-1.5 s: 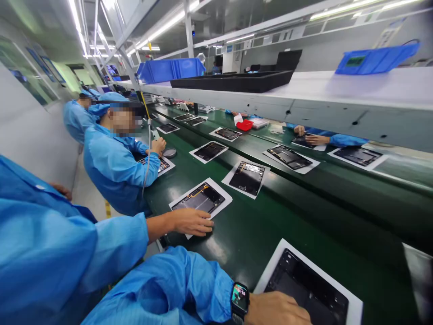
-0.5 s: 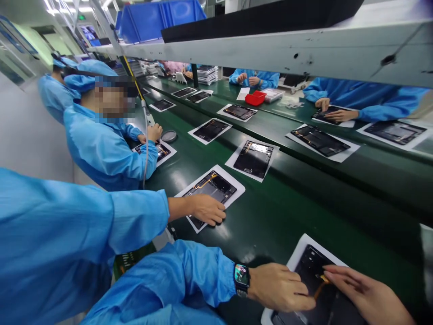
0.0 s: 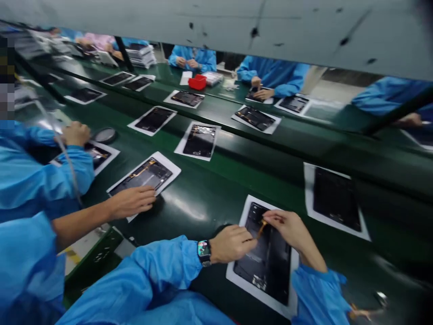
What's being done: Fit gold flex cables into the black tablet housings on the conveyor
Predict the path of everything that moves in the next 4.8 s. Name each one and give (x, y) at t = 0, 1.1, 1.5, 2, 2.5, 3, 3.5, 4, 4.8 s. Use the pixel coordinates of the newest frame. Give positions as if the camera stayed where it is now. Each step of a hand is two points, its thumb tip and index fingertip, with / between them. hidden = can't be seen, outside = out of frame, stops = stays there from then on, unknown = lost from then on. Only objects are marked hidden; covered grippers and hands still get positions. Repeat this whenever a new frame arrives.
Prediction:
gold flex cable: (261, 229) (254, 221) (255, 220) (254, 220) (253, 220) (251, 221) (251, 220) (253, 219) (255, 224)
left hand: (253, 247)/(254, 244) (251, 233)/(252, 232) (252, 233)/(253, 232) (252, 235)/(253, 233) (252, 236)/(253, 233) (251, 236)/(252, 235) (252, 237)/(253, 235) (255, 242)/(256, 235) (248, 240)/(253, 238)
right hand: (265, 219)/(263, 219) (256, 209)/(263, 208) (257, 210)/(260, 208) (258, 209)/(266, 208) (257, 208)/(263, 208) (257, 209)/(262, 206) (256, 209)/(263, 205) (268, 207)/(265, 206) (277, 249)/(273, 252)

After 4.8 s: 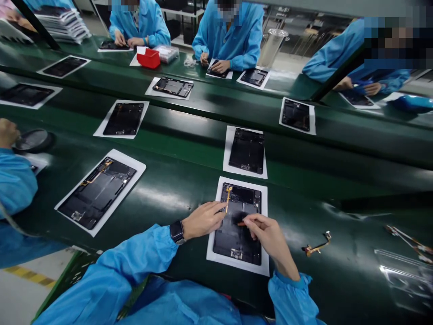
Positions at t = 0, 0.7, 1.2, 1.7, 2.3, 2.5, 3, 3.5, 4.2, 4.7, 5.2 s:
black tablet housing on white sheet: (238, 223) (238, 223) (238, 223) (238, 223) (238, 223) (238, 223) (234, 221) (254, 156) (248, 150) stops
black tablet housing on white sheet: (247, 150) (247, 150) (247, 150) (247, 150) (247, 150) (247, 150) (247, 150) (247, 150) (221, 142) (212, 141) (243, 242)
gold flex cable: (228, 202) (229, 201) (231, 202) (231, 203) (231, 201) (228, 199) (237, 141) stops
gold flex cable: (319, 246) (319, 246) (319, 246) (319, 246) (319, 246) (319, 246) (319, 246) (331, 246) (331, 247) (329, 249) (325, 252)
left hand: (221, 219)/(226, 215) (218, 216)/(225, 202) (222, 224)/(225, 200) (223, 225)/(226, 200) (222, 226)/(226, 200) (222, 227)/(225, 200) (236, 183)/(235, 180) (275, 129)/(271, 125) (201, 162)/(203, 158) (205, 159)/(209, 159) (241, 287)/(242, 284)
right hand: (245, 220)/(243, 223) (229, 216)/(224, 217) (228, 216)/(225, 214) (225, 215)/(221, 215) (224, 214)/(222, 217) (225, 215)/(222, 217) (277, 224)/(272, 229) (310, 248)/(303, 242) (310, 251)/(308, 250) unknown

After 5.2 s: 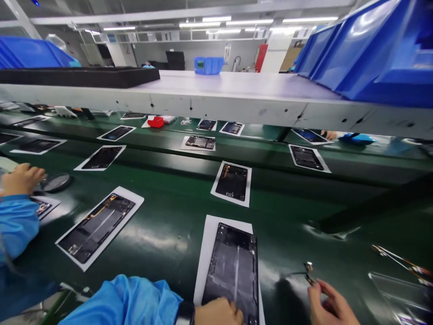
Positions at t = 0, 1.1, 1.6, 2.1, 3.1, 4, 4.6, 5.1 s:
gold flex cable: (309, 275) (223, 239) (222, 241) stops
left hand: outside (217, 250)/(219, 249) (216, 253)/(220, 252) (218, 254)/(221, 254) (219, 260)/(222, 259) (220, 266)/(223, 256) (214, 270)/(221, 246) (215, 272)/(220, 247)
right hand: (315, 282)/(319, 279) (225, 228)/(223, 230) (224, 229)/(228, 224) (224, 228)/(227, 222) (224, 231)/(228, 221) (238, 228)/(230, 227) (225, 264)/(223, 264) (225, 265)/(217, 265)

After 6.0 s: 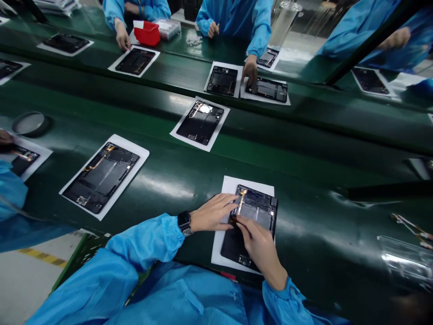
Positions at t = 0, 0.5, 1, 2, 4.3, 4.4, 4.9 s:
black tablet housing on white sheet: (249, 227) (249, 227) (249, 227) (248, 230) (229, 130) stops
gold flex cable: (240, 203) (240, 203) (241, 203) (215, 119) stops
gold flex cable: hidden (316, 246) (316, 246) (318, 221) hidden hidden (296, 227)
left hand: (233, 227)/(241, 208) (233, 227)/(241, 208) (233, 228)/(241, 207) (249, 185)/(246, 185) unknown
right hand: (242, 226)/(235, 220) (244, 224)/(232, 220) (249, 225)/(234, 221) (315, 223)/(314, 222) unknown

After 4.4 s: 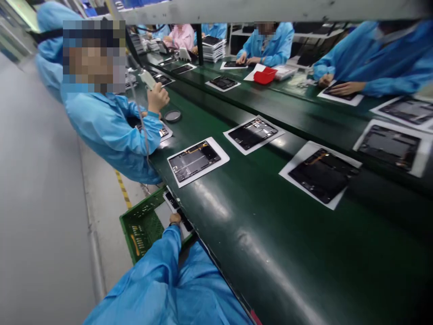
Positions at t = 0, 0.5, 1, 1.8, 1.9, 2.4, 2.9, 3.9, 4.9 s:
black tablet housing on white sheet: hidden hidden (357, 214) outside (424, 227) (304, 288) (306, 291) (313, 301) (313, 301)
gold flex cable: hidden outside outside outside outside outside outside (334, 259) (329, 259)

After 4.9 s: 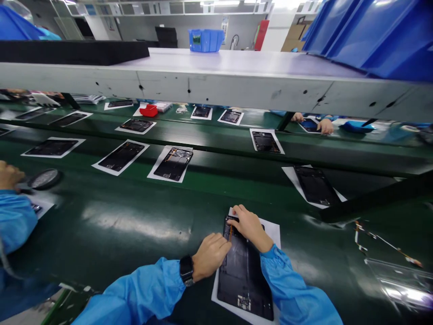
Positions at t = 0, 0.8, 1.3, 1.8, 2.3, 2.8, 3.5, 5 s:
left hand: (228, 247)/(229, 249) (230, 252)/(231, 250) (231, 253)/(232, 250) (231, 253)/(232, 251) (233, 259)/(231, 246) (226, 264)/(230, 255) (224, 261)/(228, 239) (225, 266)/(228, 241)
right hand: (230, 221)/(233, 216) (231, 222)/(236, 215) (231, 222)/(236, 215) (231, 222)/(236, 215) (245, 222)/(237, 224) (246, 248)/(243, 246) (232, 254)/(228, 256) (230, 254)/(225, 256)

